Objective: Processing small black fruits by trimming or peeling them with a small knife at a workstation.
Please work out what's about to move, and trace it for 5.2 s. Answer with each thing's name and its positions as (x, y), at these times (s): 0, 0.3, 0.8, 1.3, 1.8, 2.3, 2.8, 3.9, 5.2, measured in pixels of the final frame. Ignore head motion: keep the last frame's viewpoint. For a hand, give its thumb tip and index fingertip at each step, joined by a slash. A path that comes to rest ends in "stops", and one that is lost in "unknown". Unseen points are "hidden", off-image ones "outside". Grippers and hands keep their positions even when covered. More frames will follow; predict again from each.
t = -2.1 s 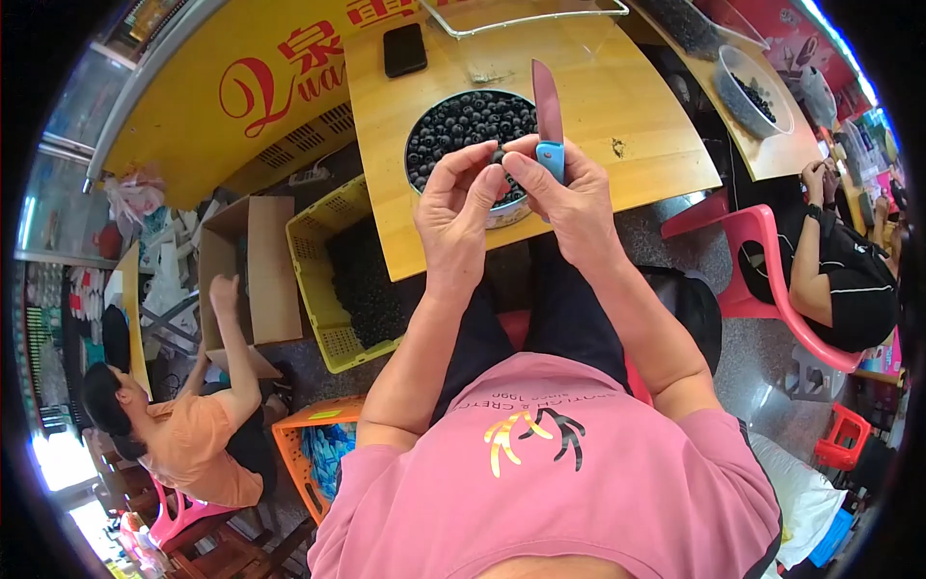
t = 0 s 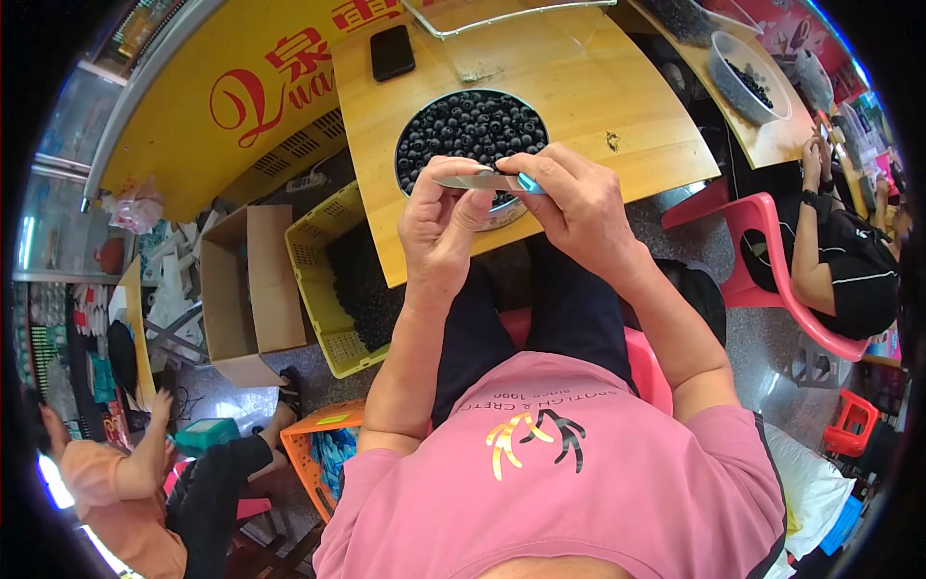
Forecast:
small knife with blue handle: (506, 182) (531, 146) (497, 169) (604, 142) (609, 149) (529, 141) (536, 134) (504, 172) (566, 147)
small black fruit: (486, 174) (486, 181) (450, 224) hidden hidden hidden hidden hidden hidden
small black fruit: hidden hidden hidden hidden hidden (483, 155) (493, 156) (488, 170) (360, 249)
left hand: (484, 188)/(479, 172) (487, 195)/(482, 179) (450, 238)/(444, 219) (382, 207)/(377, 194) (438, 146)/(429, 139) (486, 165)/(478, 145) (494, 174)/(484, 149) (492, 183)/(489, 170) (370, 256)/(361, 245)
right hand: (519, 181)/(515, 160) (519, 167)/(513, 156) (480, 184)/(460, 185) (589, 152)/(575, 149) (594, 158)/(582, 155) (511, 158)/(495, 157) (512, 154)/(503, 154) (522, 175)/(517, 161) (535, 169)/(528, 179)

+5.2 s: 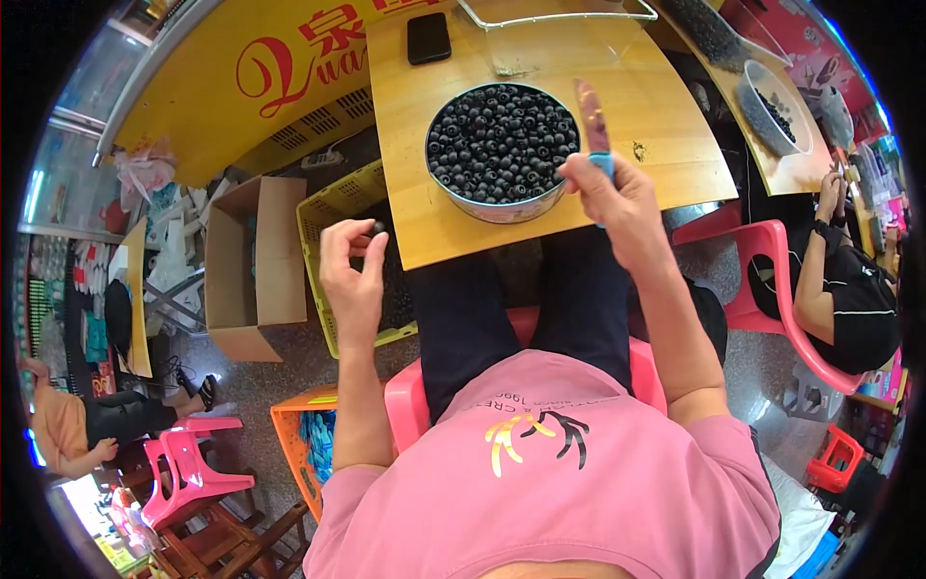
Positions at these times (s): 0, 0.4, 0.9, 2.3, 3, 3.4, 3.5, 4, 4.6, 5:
small knife with blue handle: (599, 149) (622, 160) (603, 156) (573, 139) (542, 175) (546, 173) (546, 174) (555, 162) (557, 168) (637, 163)
small black fruit: hidden hidden hidden (535, 169) (527, 165) (529, 166) (529, 165) (454, 201) (388, 237) hidden
left hand: (388, 235)/(381, 223) (496, 135)/(498, 123) (507, 134)/(508, 128) (532, 185)/(533, 161) (529, 178)/(524, 163) (531, 181)/(524, 163) (531, 181)/(523, 166) (528, 202)/(520, 182) (390, 247)/(381, 231) (487, 173)/(483, 159)
right hand: (567, 167)/(558, 176) (602, 167)/(593, 176) (583, 167)/(574, 176) (547, 161)/(542, 161) (554, 184)/(553, 166) (560, 180)/(556, 160) (560, 180)/(555, 160) (541, 179)/(537, 184) (538, 187)/(530, 196) (618, 171)/(607, 179)

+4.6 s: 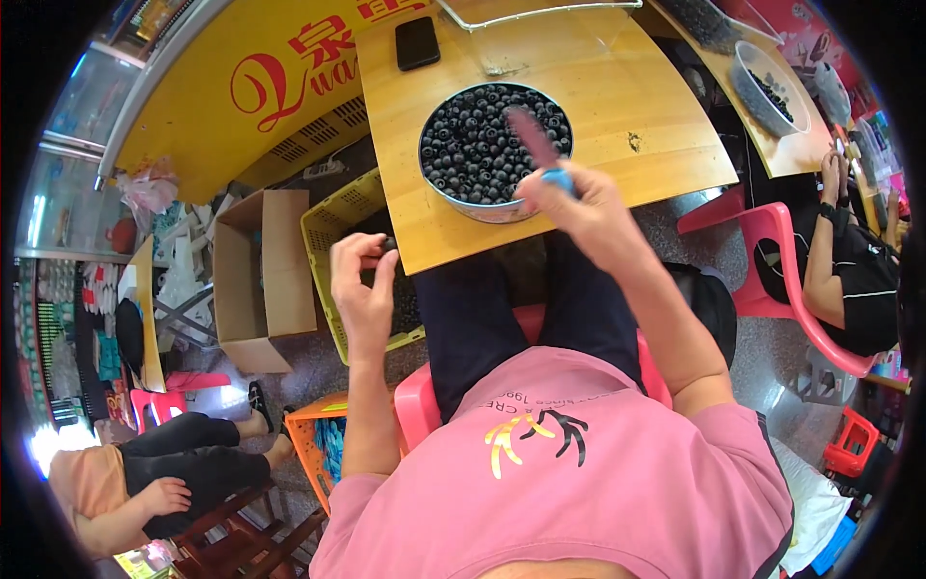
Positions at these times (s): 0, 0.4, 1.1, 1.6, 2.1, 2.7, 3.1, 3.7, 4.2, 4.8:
small knife with blue handle: (550, 165) (631, 155) (563, 139) (558, 141) (561, 142) (535, 167) (535, 169) (550, 155) (614, 140) (629, 161)
small black fruit: hidden hidden (522, 172) (510, 172) (519, 172) (519, 171) (519, 163) (521, 193) hidden hidden
left hand: (391, 253)/(382, 238) (482, 174)/(478, 161) (527, 186)/(518, 165) (521, 186)/(514, 150) (522, 183)/(516, 168) (521, 178)/(517, 162) (522, 173)/(520, 157) (524, 208)/(520, 190) (377, 251)/(366, 240) (489, 142)/(489, 130)
right hand: (532, 185)/(525, 194) (611, 164)/(602, 173) (544, 157)/(532, 158) (529, 161)/(526, 165) (539, 158)/(530, 159) (546, 176)/(539, 152) (546, 177)/(539, 152) (533, 176)/(515, 176) (595, 152)/(580, 154) (614, 170)/(602, 170)

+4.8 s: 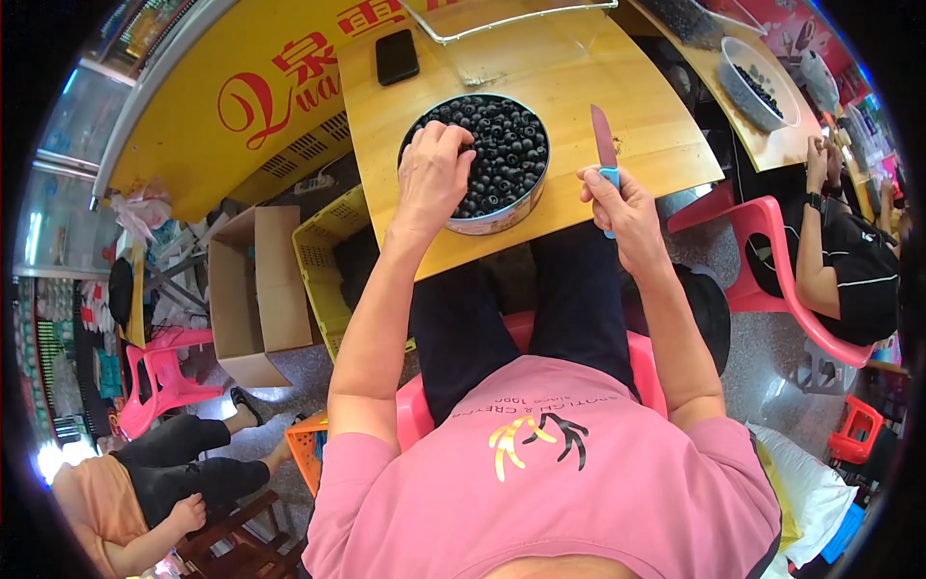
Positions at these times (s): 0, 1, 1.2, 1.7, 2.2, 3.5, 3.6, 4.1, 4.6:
small knife with blue handle: (608, 165) (525, 137) (530, 135) (535, 137) (504, 172) (596, 142) (588, 148) (576, 161) (512, 144)
left hand: (468, 154)/(467, 142) (468, 158)/(470, 140) (479, 167)/(474, 149) (486, 178)/(483, 165) (479, 179)/(480, 163) (357, 239)/(349, 230) (394, 213)/(387, 205) (464, 161)/(454, 150) (475, 177)/(470, 158)
right hand: (592, 175)/(581, 176) (499, 155)/(489, 146) (501, 156)/(493, 152) (514, 158)/(508, 154) (514, 182)/(510, 157) (579, 148)/(560, 151) (575, 154)/(557, 157) (562, 167)/(546, 172) (490, 162)/(484, 162)

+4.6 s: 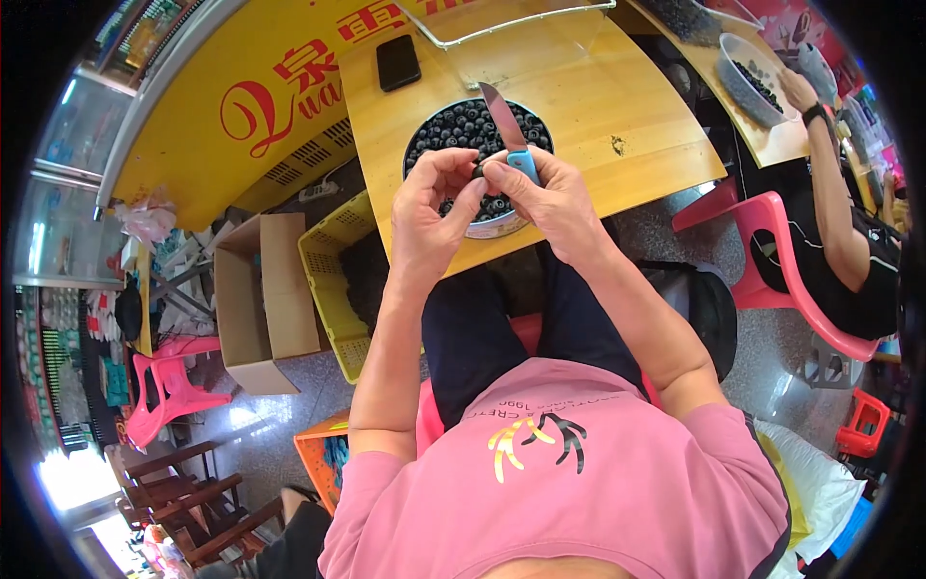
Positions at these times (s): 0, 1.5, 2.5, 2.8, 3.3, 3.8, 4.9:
small knife with blue handle: (517, 148) (496, 193) (505, 190) (503, 176) (503, 169) (593, 140) (550, 159)
small black fruit: (479, 171) (477, 185) (484, 185) (482, 192) (482, 217) hidden hidden
left hand: (480, 182)/(475, 163) (471, 193)/(476, 181) (481, 194)/(486, 181) (480, 202)/(484, 190) (473, 225)/(475, 210) (410, 232)/(402, 226) (500, 180)/(496, 162)
right hand: (495, 167)/(489, 167) (504, 203)/(509, 189) (517, 195)/(514, 179) (519, 179)/(517, 166) (490, 188)/(478, 196) (572, 152)/(561, 153) (525, 181)/(515, 169)

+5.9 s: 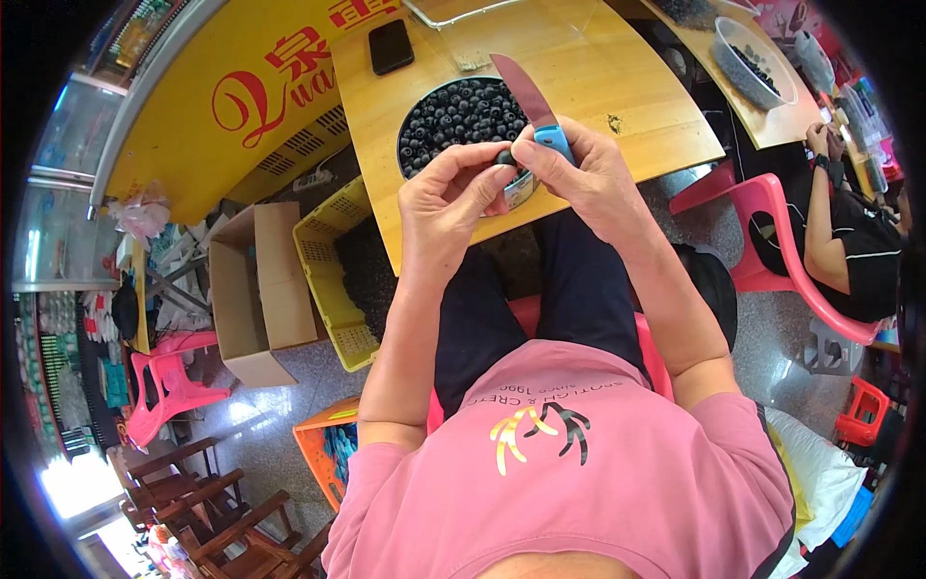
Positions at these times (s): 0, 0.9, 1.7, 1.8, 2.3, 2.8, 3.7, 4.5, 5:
small knife with blue handle: (546, 124) (533, 125) (518, 149) (516, 155) (519, 161) (504, 158) hidden (533, 126) (529, 141)
small black fruit: (506, 159) (495, 163) (489, 150) (493, 150) (498, 157) (489, 194) hidden hidden hidden
small black fruit: hidden hidden hidden hidden hidden hidden hidden (497, 155) (492, 176)
left hand: (504, 171)/(504, 150) (494, 172)/(493, 152) (489, 162)/(486, 152) (492, 161)/(489, 152) (497, 168)/(496, 159) (487, 204)/(485, 189) (519, 130)/(517, 116) (503, 165)/(495, 141) (496, 189)/(484, 164)
right hand: (520, 152)/(519, 153) (509, 155)/(509, 159) (527, 166)/(525, 146) (526, 167)/(523, 147) (529, 159)/(528, 140) (495, 174)/(469, 179) unknown

